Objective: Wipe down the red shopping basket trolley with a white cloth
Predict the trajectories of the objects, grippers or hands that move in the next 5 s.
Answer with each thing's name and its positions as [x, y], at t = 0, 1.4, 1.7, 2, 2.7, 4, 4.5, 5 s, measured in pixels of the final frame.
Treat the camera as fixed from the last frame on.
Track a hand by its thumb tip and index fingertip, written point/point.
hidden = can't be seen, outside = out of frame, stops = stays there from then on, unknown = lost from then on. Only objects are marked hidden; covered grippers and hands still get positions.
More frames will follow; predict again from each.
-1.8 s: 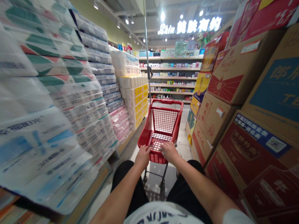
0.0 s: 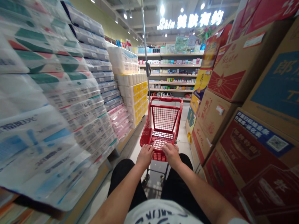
white cloth: [164, 147] [158, 149] [160, 149] [159, 156] [157, 158] [161, 161] stops
left hand: [153, 151]/[155, 148] [147, 149]/[148, 147] stops
right hand: [164, 150]/[162, 148] [163, 154]/[157, 151] [164, 155]/[158, 151] [163, 158]/[158, 158] [161, 160]/[157, 160] [165, 160]/[162, 158] [166, 159]/[163, 156] [165, 160]/[163, 159]

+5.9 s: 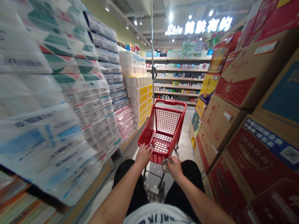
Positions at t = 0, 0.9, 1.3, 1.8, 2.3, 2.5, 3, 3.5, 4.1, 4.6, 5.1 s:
red shopping basket trolley: [164, 133] [163, 132] [164, 133] [164, 133] [164, 132] [164, 132] [164, 132] [161, 132] [159, 127] [163, 128] [166, 133]
white cloth: [165, 164] [164, 164] [165, 165] [166, 164] [165, 164] [165, 163] [161, 152] [155, 151] [156, 142] [152, 144] [151, 148]
left hand: [152, 150]/[152, 150] [152, 150]/[151, 150] [152, 150]/[152, 150] [152, 150]/[152, 150] [152, 150]/[152, 150] [152, 150]/[152, 150] [156, 152]/[158, 152] [149, 148]/[151, 149] [144, 140]/[145, 142] [149, 146]/[150, 148] [149, 150]/[150, 150]
right hand: [169, 161]/[167, 160] [168, 162]/[166, 161] [168, 161]/[167, 160] [169, 161]/[167, 159] [169, 161]/[167, 159] [168, 161]/[166, 160] [163, 155]/[160, 152] [158, 156]/[155, 153] [157, 143]/[158, 142] [153, 144]/[154, 144] [152, 149]/[153, 146]

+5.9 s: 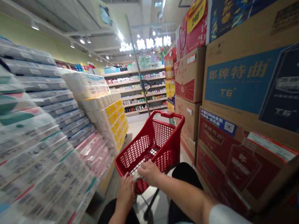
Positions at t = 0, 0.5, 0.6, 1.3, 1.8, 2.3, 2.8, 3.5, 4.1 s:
white cloth: [136, 177] [140, 175] [144, 171] [150, 166] [140, 177] [145, 172] [153, 164] [145, 175] [143, 178]
left hand: [133, 182]/[136, 176] [137, 180]/[139, 176] [137, 180]/[140, 177] [138, 180]/[140, 179] [140, 179]/[143, 174] [140, 177]/[143, 176] [140, 175]/[143, 178] [139, 178]/[143, 177] [139, 179]/[143, 176]
right hand: [139, 175]/[140, 173] [145, 175]/[142, 170] [147, 173]/[144, 168] [154, 166]/[151, 165] [144, 177]/[143, 175] [148, 170]/[148, 169] [154, 164]/[153, 163] [147, 175]/[144, 168] [145, 177]/[144, 174]

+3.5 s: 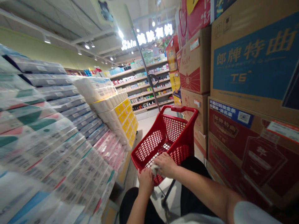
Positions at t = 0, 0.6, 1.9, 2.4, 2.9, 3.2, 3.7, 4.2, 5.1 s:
white cloth: [155, 169] [153, 171] [156, 162] [162, 155] [167, 149] [162, 157] [166, 149] [168, 147] [169, 148]
left hand: [150, 172]/[154, 170] [150, 172]/[153, 169] [150, 167]/[155, 160] [151, 168]/[154, 160] [151, 168]/[154, 161] [149, 169]/[152, 161] [147, 167]/[151, 161] [146, 168]/[150, 162] [155, 165]/[155, 158]
right hand: [157, 169]/[154, 162] [156, 170]/[154, 168] [159, 162]/[157, 158] [163, 155]/[162, 153] [169, 149]/[167, 148] [163, 156]/[161, 154] [168, 148]/[167, 147] [167, 146]/[169, 146] [170, 146]/[169, 146]

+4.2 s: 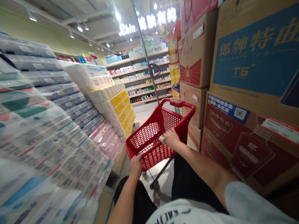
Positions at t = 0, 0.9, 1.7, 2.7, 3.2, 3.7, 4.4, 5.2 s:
white cloth: [163, 140] [163, 141] [168, 136] [180, 122] [176, 126] [177, 121] [178, 120] [160, 140]
left hand: [141, 159]/[144, 153] [149, 157]/[149, 150] [148, 158]/[148, 150] [148, 158]/[148, 150] [147, 159]/[147, 151] [147, 159]/[148, 150] [147, 158]/[148, 150] [146, 160]/[147, 152]
right hand: [162, 139]/[164, 139] [165, 139]/[164, 139] [169, 133]/[168, 134] [180, 121]/[179, 122] [176, 125]/[175, 125] [179, 120]/[178, 119] [178, 120]/[176, 119] [162, 143]/[160, 141]

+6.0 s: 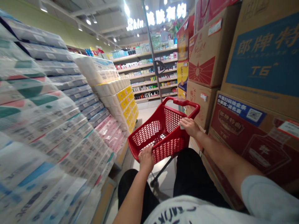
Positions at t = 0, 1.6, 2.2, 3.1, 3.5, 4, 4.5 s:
right hand: [182, 125]/[178, 123] [184, 122]/[182, 122] [184, 123]/[181, 122] [165, 140]/[163, 138] [168, 140]/[164, 138] [169, 139]/[165, 136] [171, 138]/[166, 135]

